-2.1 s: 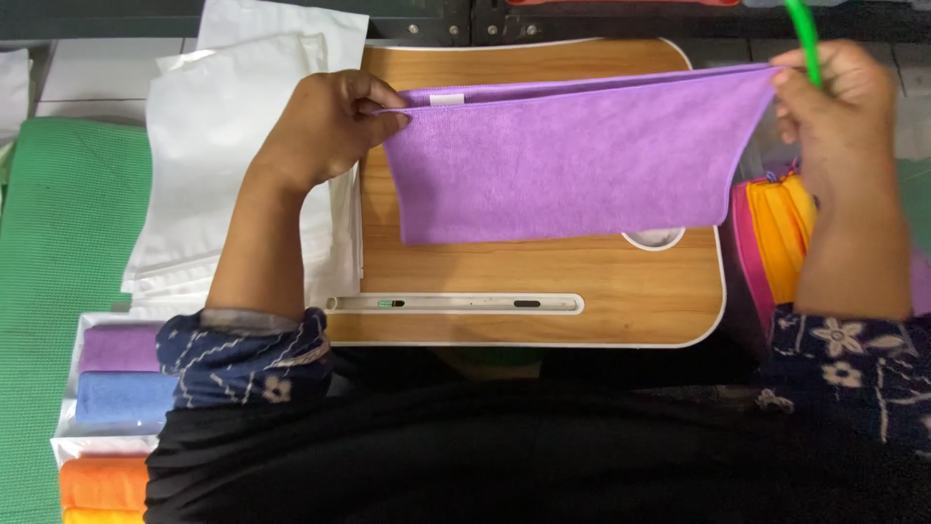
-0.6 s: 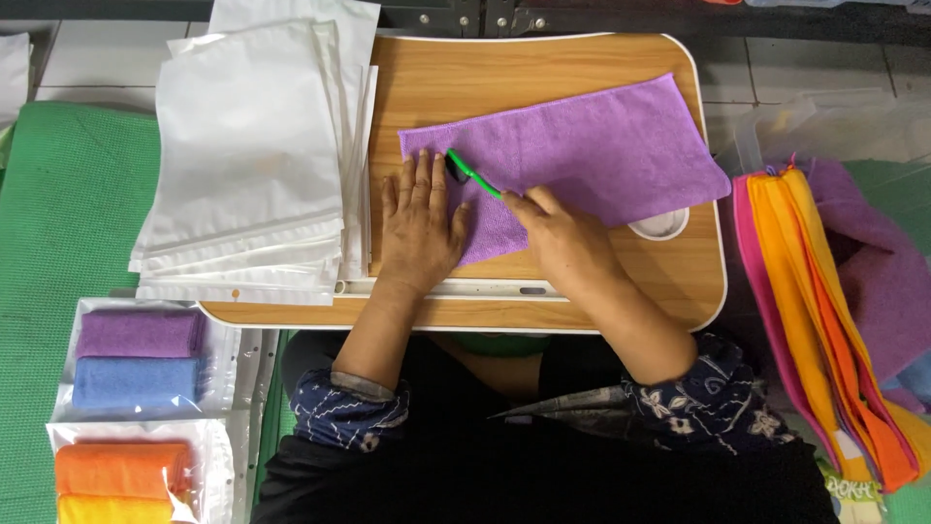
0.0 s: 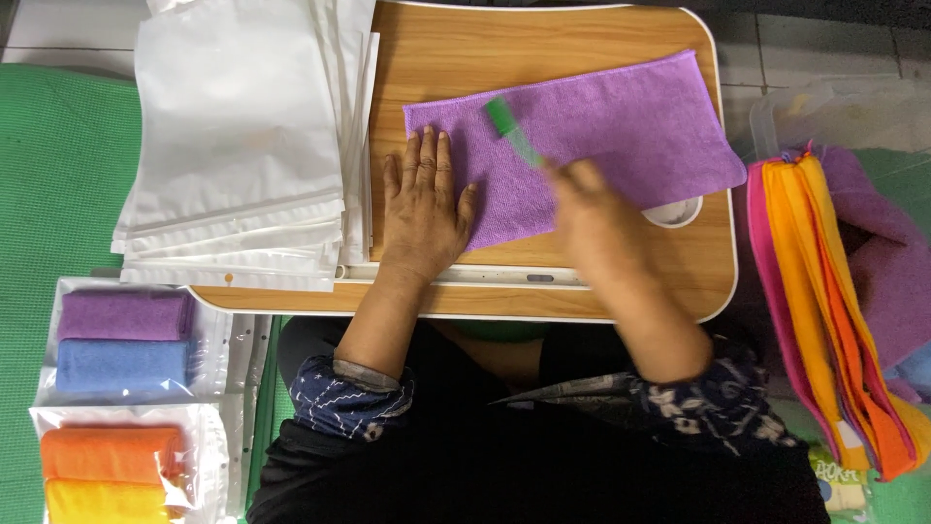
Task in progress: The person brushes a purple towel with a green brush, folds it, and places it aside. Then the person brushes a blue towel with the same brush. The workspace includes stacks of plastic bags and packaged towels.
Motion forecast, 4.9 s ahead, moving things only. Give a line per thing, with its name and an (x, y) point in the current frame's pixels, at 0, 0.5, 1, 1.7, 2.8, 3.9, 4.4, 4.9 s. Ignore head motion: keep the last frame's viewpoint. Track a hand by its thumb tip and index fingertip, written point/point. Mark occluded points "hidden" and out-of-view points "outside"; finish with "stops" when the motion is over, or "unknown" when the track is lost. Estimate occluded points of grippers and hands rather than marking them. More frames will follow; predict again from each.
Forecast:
light purple towel: (573, 151) (573, 151) (573, 151) (573, 151) (573, 151) (576, 177) (573, 183) (586, 71)
green brush with black bristles: (521, 143) (679, 113) (700, 161) (736, 208) (606, 194) (640, 65) (666, 54) (825, 44)
left hand: (474, 188)/(445, 134) (473, 186)/(444, 134) (472, 184)/(445, 132) (473, 183)/(450, 130) (476, 182)/(453, 131) (429, 143)/(434, 133) (419, 141)/(427, 134) (438, 173)/(447, 157)
right hand: (575, 203)/(554, 163) (704, 179)/(681, 135) (720, 226)/(706, 178) (745, 269)/(735, 231) (649, 269)/(627, 222) (696, 99)/(675, 82) (704, 85)/(706, 84) (790, 67)/(771, 51)

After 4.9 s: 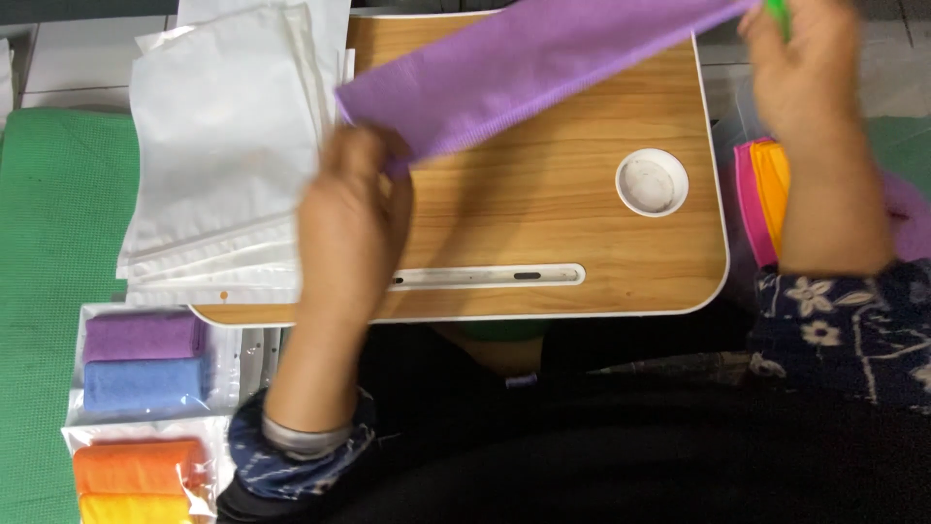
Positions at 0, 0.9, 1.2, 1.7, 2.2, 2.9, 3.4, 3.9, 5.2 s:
light purple towel: (538, 61) (540, 131) stops
green brush with black bristles: (778, 12) (536, 89) (653, 53) (659, 102) (602, 165) (681, 156) (601, 145) (513, 172) (533, 97)
left hand: (393, 168)/(399, 153) (458, 177)/(420, 130) (456, 175)/(420, 128) (453, 177)/(422, 126) (446, 179)/(422, 128) (450, 179)/(427, 128) (450, 181)/(428, 129) stops
right hand: (748, 38)/(726, 24) (591, 138)/(557, 102) (680, 113)/(657, 69) (688, 163)/(666, 122) (647, 227)/(626, 187) (712, 219)/(695, 179) (653, 211)/(623, 167) (581, 221)/(542, 182) (589, 144)/(555, 108)

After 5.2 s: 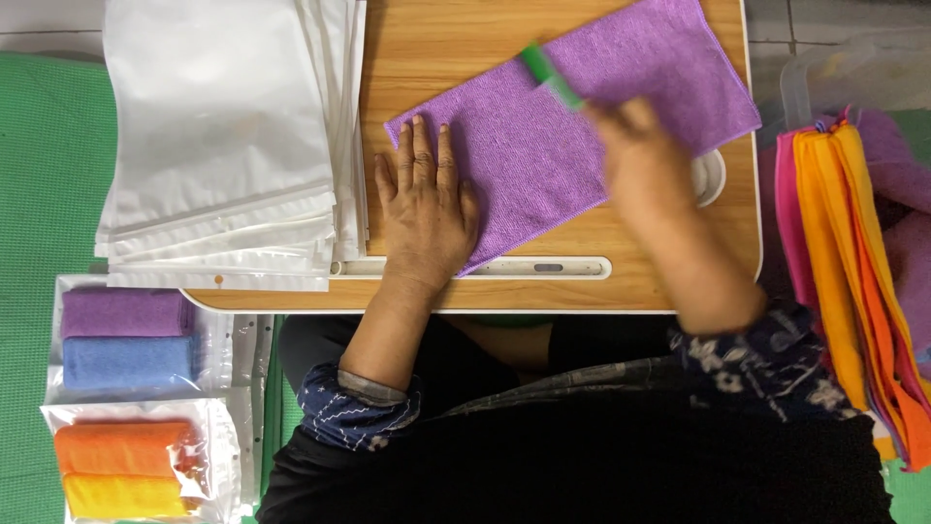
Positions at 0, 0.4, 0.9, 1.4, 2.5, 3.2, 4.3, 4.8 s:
light purple towel: (570, 131) (570, 131) (575, 124) (526, 153) (509, 145) (510, 121) (510, 130) (521, 133)
green brush with black bristles: (560, 89) (641, 91) (708, 71) (650, 34) (620, 75) stops
left hand: (469, 186)/(445, 124) (466, 183)/(451, 130) (415, 119)/(415, 99) (418, 266)/(416, 242) (436, 216)/(429, 185) (439, 190)/(439, 164) (530, 196)/(503, 139) (530, 196)/(507, 138)
right hand: (618, 145)/(584, 104) (694, 159)/(669, 114) (720, 128)/(707, 91) (669, 87)/(659, 49) (569, 224)/(557, 210) (574, 167)/(573, 135) (542, 153)/(532, 116) (518, 55)/(523, 26)

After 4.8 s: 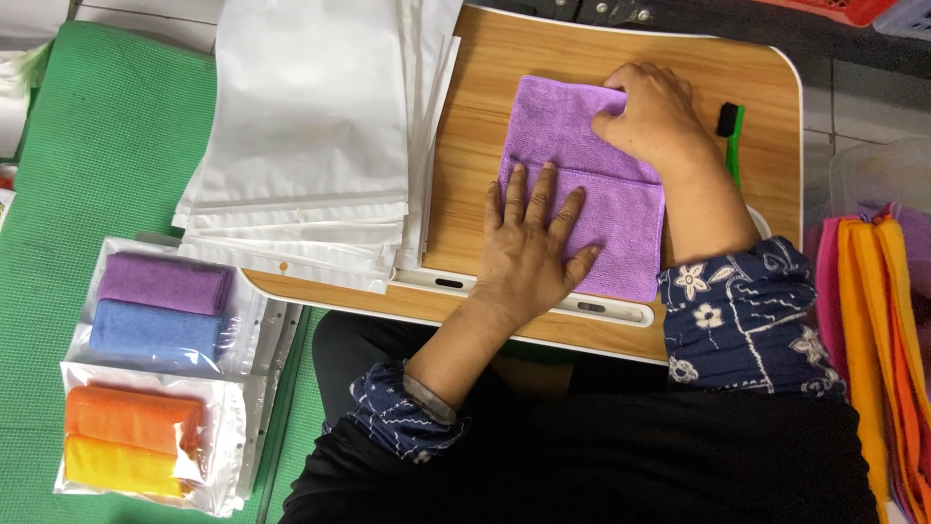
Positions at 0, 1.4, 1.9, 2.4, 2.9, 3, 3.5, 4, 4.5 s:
light purple towel: (585, 186) (566, 208) (563, 206) (577, 171) (572, 191) (572, 192) (568, 191) (575, 177) (636, 98)
green brush with black bristles: (733, 157) (733, 157) (733, 157) (733, 157) (733, 157) (733, 157) (733, 157) (733, 157) (789, 154)
left hand: (598, 248)/(580, 191) (497, 189)/(502, 151) (485, 180)/(474, 148) (499, 147)/(493, 135) (506, 165)/(496, 158) (511, 180)/(496, 161) (505, 191)/(475, 139) (507, 176)/(483, 146) (573, 95)/(552, 60)
right hand: (598, 117)/(605, 93) (601, 220)/(597, 215) (627, 212)/(648, 149) (641, 163)/(659, 146) (643, 188)/(651, 195) (636, 193)/(646, 195) (624, 207)/(645, 157) (668, 178)/(694, 149) (747, 191)/(764, 145)

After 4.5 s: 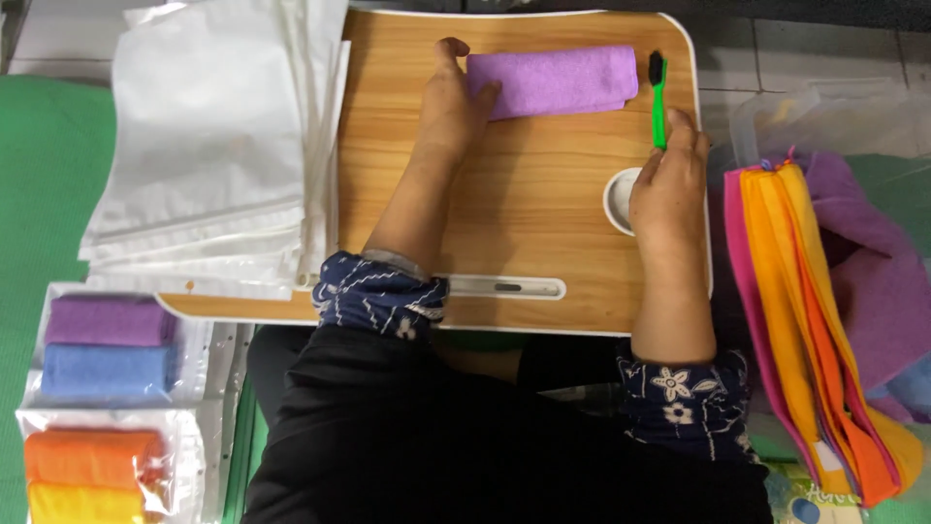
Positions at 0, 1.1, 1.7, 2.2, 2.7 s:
light purple towel: (553, 82) (664, 39) (702, 19) stops
green brush with black bristles: (659, 114) (676, 82) stops
bunch of blue and dark purple towels: (870, 284) (870, 284) (890, 307) outside outside
left hand: (490, 86)/(465, 55) (599, 39)/(597, 10) (809, 228)/(846, 213) (854, 227)/outside (757, 183)/(774, 161)
right hand: (664, 156)/(671, 110) (715, 118)/(732, 83) (911, 324)/(920, 341) (925, 312)/(913, 298) (774, 349)/(768, 324)

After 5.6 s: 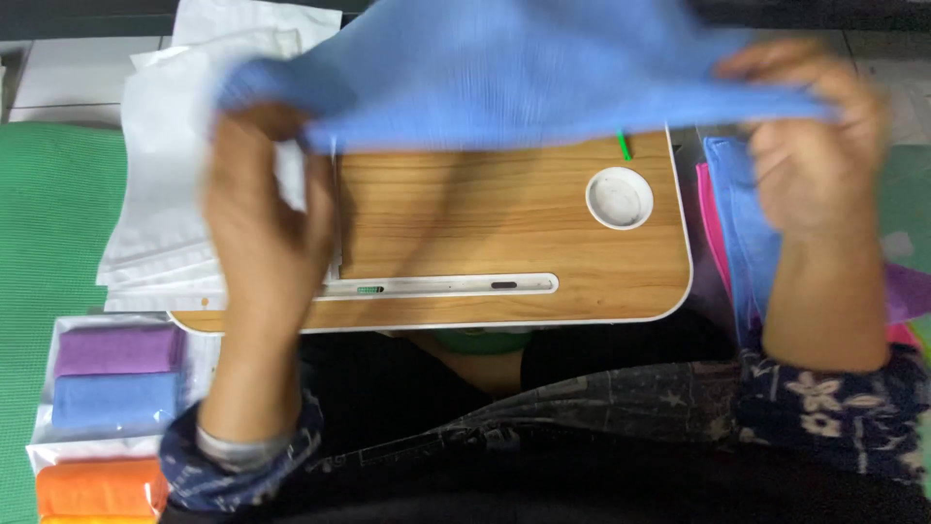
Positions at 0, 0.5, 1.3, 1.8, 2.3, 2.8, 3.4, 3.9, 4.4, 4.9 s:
green brush with black bristles: (624, 146) hidden hidden hidden (627, 171) (436, 242) (471, 241) (654, 251) (521, 232) (427, 252)
blue towel: (524, 70) (493, 152) stops
left hand: (301, 146)/(304, 124) (395, 288)/(394, 269) (532, 284)/(522, 241) (530, 275)/(522, 234) (476, 248)/(462, 213) (391, 221)/(389, 179) (385, 226)/(385, 177) (379, 225)/(381, 177) (371, 208)/(368, 160) (372, 212)/(370, 162)
right hand: (764, 116)/(759, 84) (665, 160)/(663, 123) (622, 117)/(627, 96) (623, 108)/(647, 69) (651, 211)/(649, 174) (494, 295)/(469, 269) (528, 309)/(512, 268) (680, 310)/(676, 269) (567, 299)/(554, 255) (485, 305)/(467, 268)

